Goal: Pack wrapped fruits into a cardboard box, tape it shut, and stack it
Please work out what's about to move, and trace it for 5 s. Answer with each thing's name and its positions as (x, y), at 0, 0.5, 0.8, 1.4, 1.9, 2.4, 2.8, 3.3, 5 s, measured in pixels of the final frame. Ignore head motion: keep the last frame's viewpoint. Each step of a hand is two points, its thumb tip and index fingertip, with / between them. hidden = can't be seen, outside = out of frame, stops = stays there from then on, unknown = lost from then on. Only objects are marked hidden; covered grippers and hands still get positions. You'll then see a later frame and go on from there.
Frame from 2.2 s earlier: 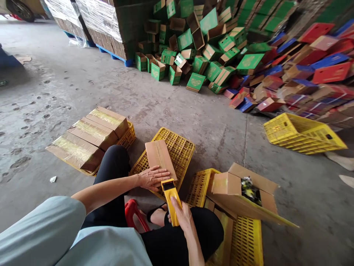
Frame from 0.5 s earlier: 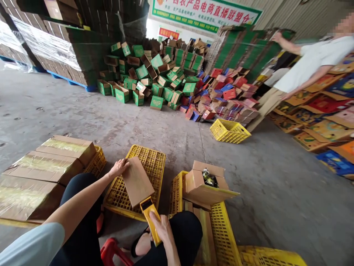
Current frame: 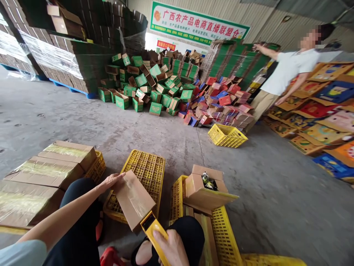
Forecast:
small brown cardboard box: (133, 199) (143, 203) (133, 198) (135, 185) (139, 186) (139, 184) (137, 189) (138, 184) hidden
yellow tape dispenser: (157, 238) (162, 216) (153, 202) (156, 206) (158, 208) (161, 212) (161, 217) (159, 216) (158, 217)
left hand: (126, 171)/(122, 180) (127, 183)/(132, 180) (134, 188)/(143, 173) (134, 197)/(142, 171) (135, 210)/(145, 178) (132, 211)/(145, 178) (138, 218)/(150, 188) (138, 207)/(149, 189) unknown
right hand: (156, 229)/(161, 244) (158, 207)/(165, 221) (149, 191)/(154, 205) (153, 194)/(155, 208) (156, 198)/(159, 209) (158, 202)/(159, 215) (160, 207)/(161, 220) (159, 210)/(158, 220) (154, 205)/(158, 219)

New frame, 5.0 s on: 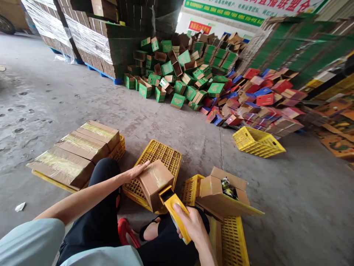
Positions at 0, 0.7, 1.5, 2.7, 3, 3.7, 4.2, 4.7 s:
small brown cardboard box: hidden (144, 191) (147, 189) (150, 193) (149, 190) (149, 183) (150, 184) (149, 177)
yellow tape dispenser: (177, 214) (150, 184) (154, 190) (164, 202) (163, 198) (164, 198) (166, 200) (162, 194)
right hand: (174, 202)/(177, 215) (146, 177)/(149, 186) (152, 184)/(156, 193) (161, 195)/(164, 204) (160, 190)/(163, 200) (163, 191)/(165, 203) (164, 193)/(166, 205) (160, 186)/(161, 197)

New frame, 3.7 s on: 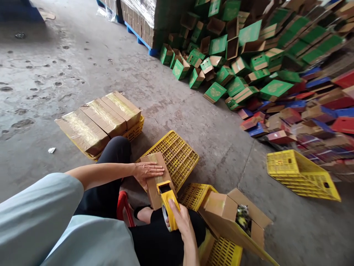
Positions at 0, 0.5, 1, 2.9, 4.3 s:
small brown cardboard box: (158, 180) (158, 181) (159, 173) (162, 164) (161, 167)
yellow tape dispenser: (169, 205) (170, 207) (167, 198) (168, 202) (170, 221)
left hand: (150, 189)/(164, 175) (150, 200)/(166, 185) (153, 186)/(166, 178) (155, 193)/(170, 181) (157, 195)/(169, 185)
right hand: (171, 198)/(168, 208) (171, 200)/(168, 211) (168, 189)/(165, 199) (169, 196)/(164, 206) (170, 210)/(166, 221)

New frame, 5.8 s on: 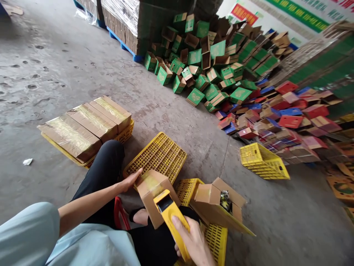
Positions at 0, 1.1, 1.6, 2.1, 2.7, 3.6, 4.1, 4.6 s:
small brown cardboard box: hidden (161, 188) (162, 189) (164, 189) (163, 190) (162, 190) (156, 185) (152, 184)
yellow tape dispenser: (174, 223) (177, 212) (179, 224) (181, 227) (182, 234) (178, 235) (175, 217) (157, 180)
right hand: (172, 214)/(172, 226) (177, 204)/(175, 214) (180, 214)/(176, 222) (183, 217)/(179, 226) (185, 227)/(179, 231) (180, 227)/(177, 235) (176, 212)/(173, 219) (156, 174)/(155, 182)

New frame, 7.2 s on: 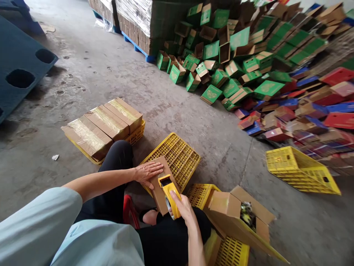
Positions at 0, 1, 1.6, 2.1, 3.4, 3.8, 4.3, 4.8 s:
yellow tape dispenser: (171, 197) (175, 208) (174, 203) (176, 208) (180, 221) (179, 222) (184, 235) (182, 233)
left hand: (153, 189)/(163, 170) (153, 199)/(166, 183) (155, 197)/(170, 183) (156, 199)/(170, 183) (156, 205)/(171, 188) (155, 212)/(171, 196) (154, 207)/(171, 194) (159, 216)/(175, 204)
right hand: (170, 191)/(171, 199) (175, 200)/(174, 210) (174, 195)/(173, 206) (176, 201)/(175, 211) (179, 212)/(178, 222) (179, 212)/(178, 222) (184, 225)/(183, 238) (181, 226)/(180, 234)

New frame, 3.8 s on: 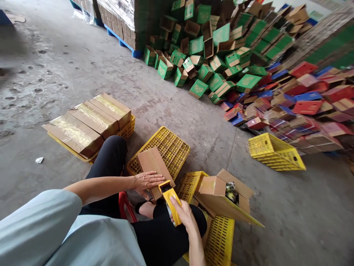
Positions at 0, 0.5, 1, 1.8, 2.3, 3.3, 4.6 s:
yellow tape dispenser: (171, 202) (176, 213) (175, 212) (178, 225) (177, 222) hidden (171, 159)
left hand: (150, 199)/(164, 182) (149, 194)/(164, 181) (153, 201)/(168, 189) (154, 207)/(169, 195) (154, 210)/(169, 195) (152, 163)/(149, 149) (142, 161)/(142, 152)
right hand: (171, 195)/(171, 205) (176, 205)/(176, 217) (174, 206)/(173, 215) (177, 215)/(176, 228) (176, 210)/(177, 224) unknown

